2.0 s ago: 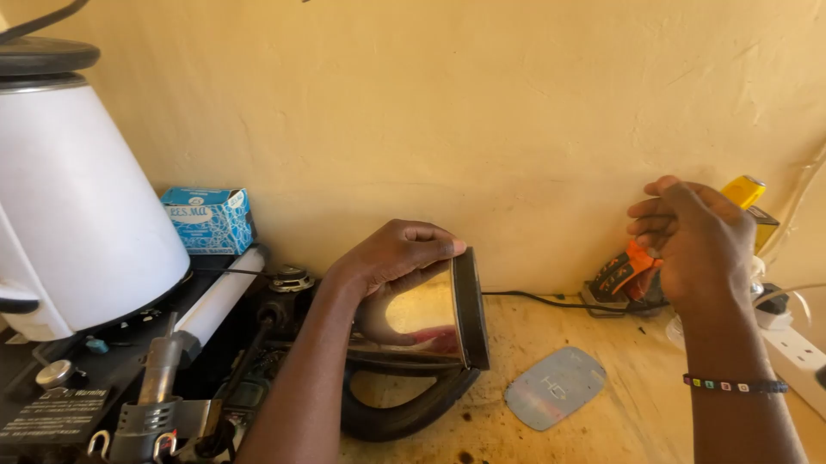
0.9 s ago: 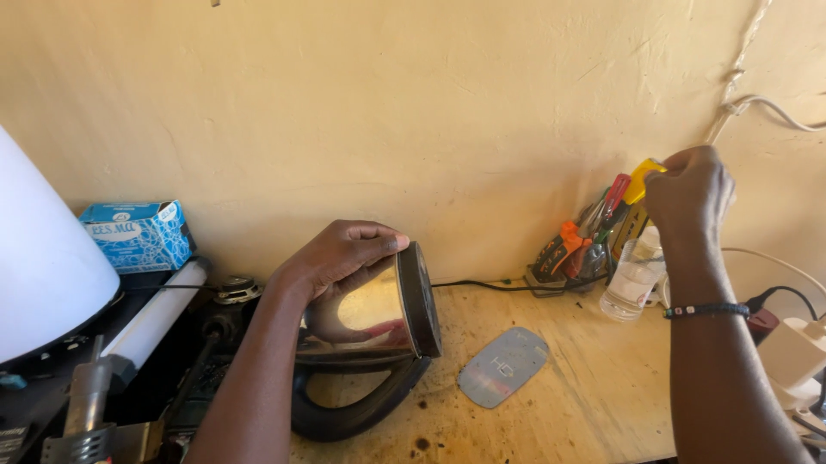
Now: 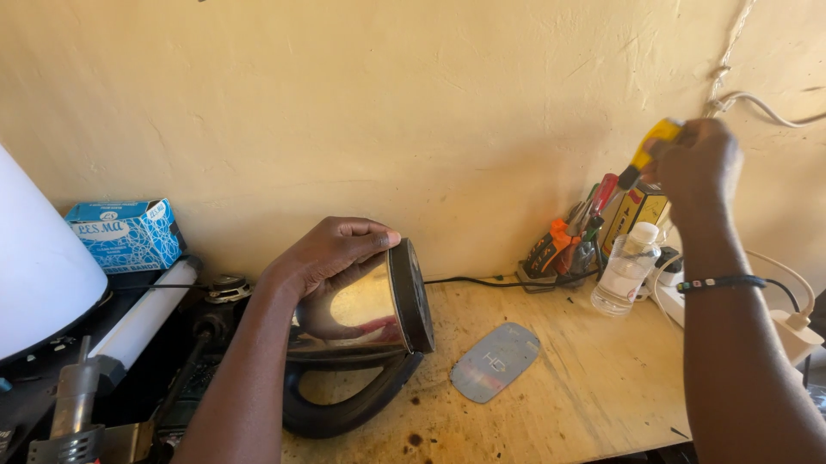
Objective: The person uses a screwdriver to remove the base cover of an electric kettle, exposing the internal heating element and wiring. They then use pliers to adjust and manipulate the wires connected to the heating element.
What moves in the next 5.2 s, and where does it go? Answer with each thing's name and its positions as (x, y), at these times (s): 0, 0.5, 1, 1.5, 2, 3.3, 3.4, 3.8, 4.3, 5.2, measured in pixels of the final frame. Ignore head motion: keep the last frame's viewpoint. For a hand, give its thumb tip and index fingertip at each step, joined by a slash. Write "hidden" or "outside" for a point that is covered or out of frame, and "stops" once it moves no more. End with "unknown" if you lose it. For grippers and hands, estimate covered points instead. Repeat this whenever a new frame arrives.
yellow and black screwdriver: (630, 175) (639, 187) (522, 233) (526, 233) (524, 235) (515, 234) stops
left hand: (398, 240)/(404, 241) (400, 243)/(406, 244) (388, 240)/(391, 231) (382, 242)/(385, 232) (397, 239)/(400, 228) stops
right hand: (655, 144)/(673, 132) (707, 161)/(730, 126) (568, 214)/(575, 196) (571, 216)/(580, 195) (574, 218)/(584, 197) (578, 188)/(557, 204) (570, 187)/(550, 200) (552, 197)/(538, 190) (554, 201)/(537, 199) (559, 191)/(542, 203)

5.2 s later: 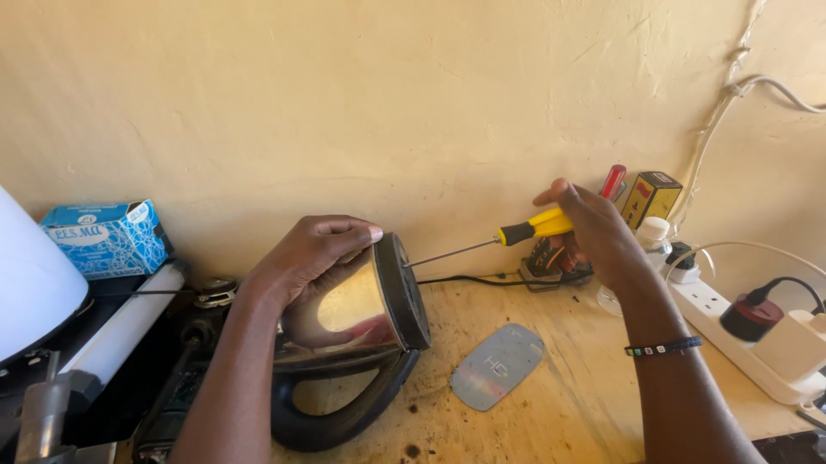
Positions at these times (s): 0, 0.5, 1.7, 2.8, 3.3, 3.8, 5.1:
yellow and black screwdriver: (506, 237) (502, 227) (504, 227) (516, 237) (507, 316) (507, 316) (531, 242)
right hand: (558, 186)/(540, 197) (561, 207)/(553, 194) (551, 215)/(553, 187) (555, 211)/(549, 211) (531, 295)/(523, 288) (449, 291)/(437, 288) (567, 226)/(568, 208)

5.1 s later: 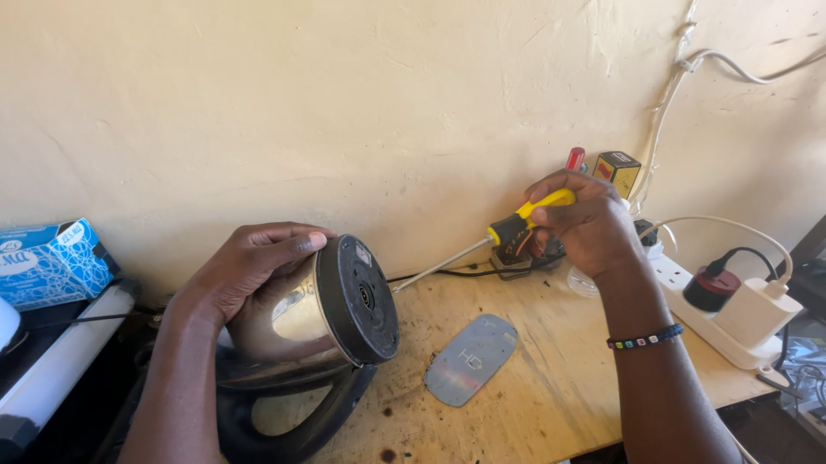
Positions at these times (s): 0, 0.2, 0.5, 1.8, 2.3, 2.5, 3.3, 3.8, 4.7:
yellow and black screwdriver: (494, 236) (478, 248) (470, 249) (466, 253) (465, 256) (468, 250) (465, 260) (462, 260) (457, 256)
round black kettle base cover: (361, 299) (362, 299) (360, 295) (358, 297) (358, 299) (362, 297) (368, 318) (362, 308) (352, 303)
left hand: (322, 241)/(329, 231) (321, 239)/(329, 231) (318, 237)/(327, 228) (324, 242)/(327, 231) (318, 241)/(319, 230) (319, 241)/(321, 231) (307, 260)/(301, 264) (363, 248)/(362, 257) (345, 243)/(348, 241)
right hand: (528, 217)/(529, 198) (512, 228)/(513, 211) (503, 229)/(504, 213) (516, 192)/(495, 200) (512, 195)/(492, 201) (524, 225)/(522, 220) (511, 207)/(489, 208) (503, 233)/(490, 216) (496, 232)/(491, 216)

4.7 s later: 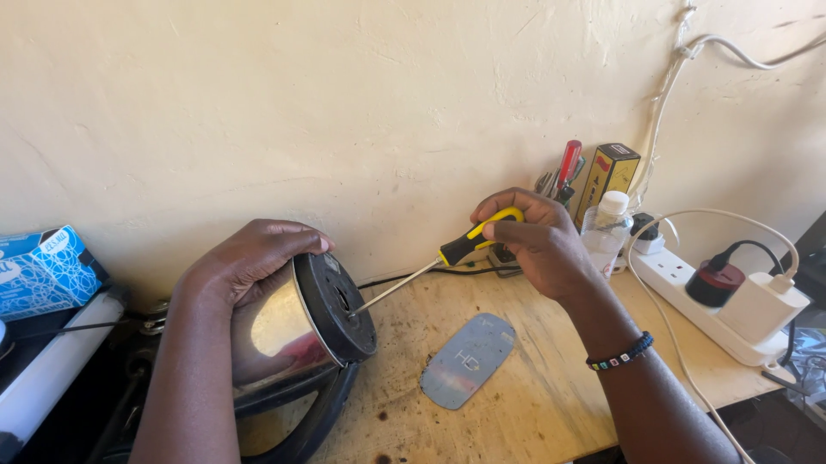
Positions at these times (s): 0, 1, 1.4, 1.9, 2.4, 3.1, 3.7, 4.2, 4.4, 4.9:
right hand: (486, 231)/(481, 214) (487, 233)/(483, 218) (493, 234)/(489, 219) (492, 234)/(489, 219) (493, 236)/(489, 219) (490, 234)/(487, 220) (481, 239)/(477, 222) (500, 240)/(499, 223) (485, 210)/(477, 211) (491, 211)/(476, 218)

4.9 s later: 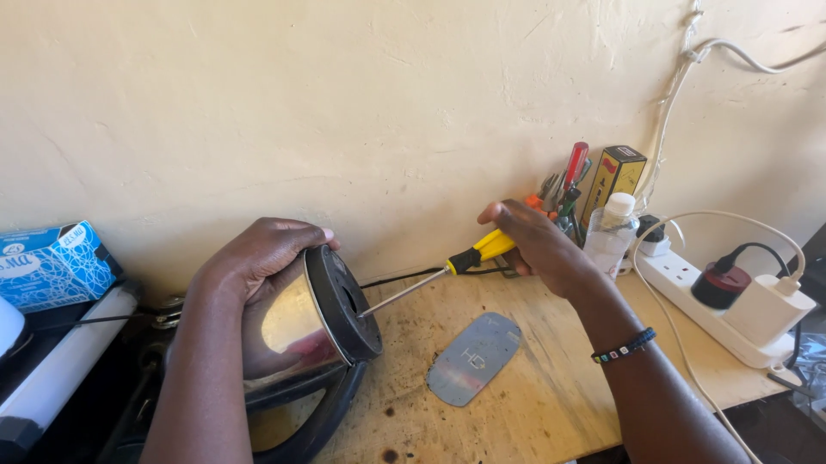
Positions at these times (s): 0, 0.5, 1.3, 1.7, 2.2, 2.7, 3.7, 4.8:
yellow and black screwdriver: (454, 266) (453, 262) (454, 269) (469, 258) (457, 290) stops
round black kettle base cover: (347, 303) (348, 302) (347, 307) (347, 305) (348, 304) (365, 296) (407, 298) (384, 237)
left hand: (335, 235)/(338, 235) (335, 236)/(338, 234) (332, 238)/(335, 236) (336, 239)/(336, 239) (337, 246)/(329, 254) (338, 243)/(325, 255) (340, 239)/(332, 256) (335, 240)/(330, 239)
right hand: (499, 211)/(484, 218) (495, 219)/(486, 223) (482, 219)/(477, 233) (508, 223)/(504, 221) (488, 290)/(480, 270) (370, 333)/(364, 282) (439, 269)/(430, 266) (450, 234)/(432, 234)

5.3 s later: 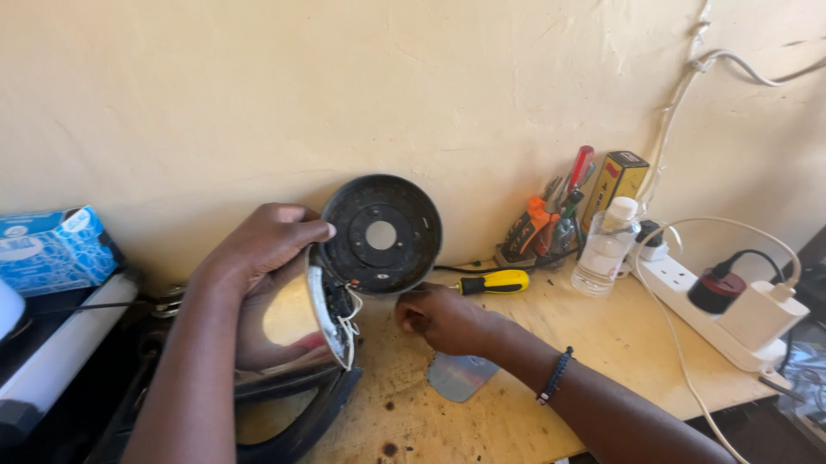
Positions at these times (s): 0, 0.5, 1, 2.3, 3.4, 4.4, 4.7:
stainless steel electric kettle: (281, 330) (279, 328) (280, 327) (280, 329) (289, 333) (326, 323) (327, 321)
round black kettle base cover: (381, 235) (377, 232) (376, 229) (380, 233) (391, 245) (426, 240) (426, 238)
left hand: (338, 231)/(328, 234) (330, 227)/(325, 233) (328, 227)/(323, 230) (338, 229)/(331, 232) (360, 236)/(349, 240) (390, 226)/(376, 226) (388, 223)/(378, 226)
right hand: (401, 322)/(402, 322) (384, 312)/(375, 316) (363, 342)/(359, 340) (423, 323)/(423, 330) (471, 279)/(468, 283) (563, 278)/(545, 274) (556, 276)/(543, 282)

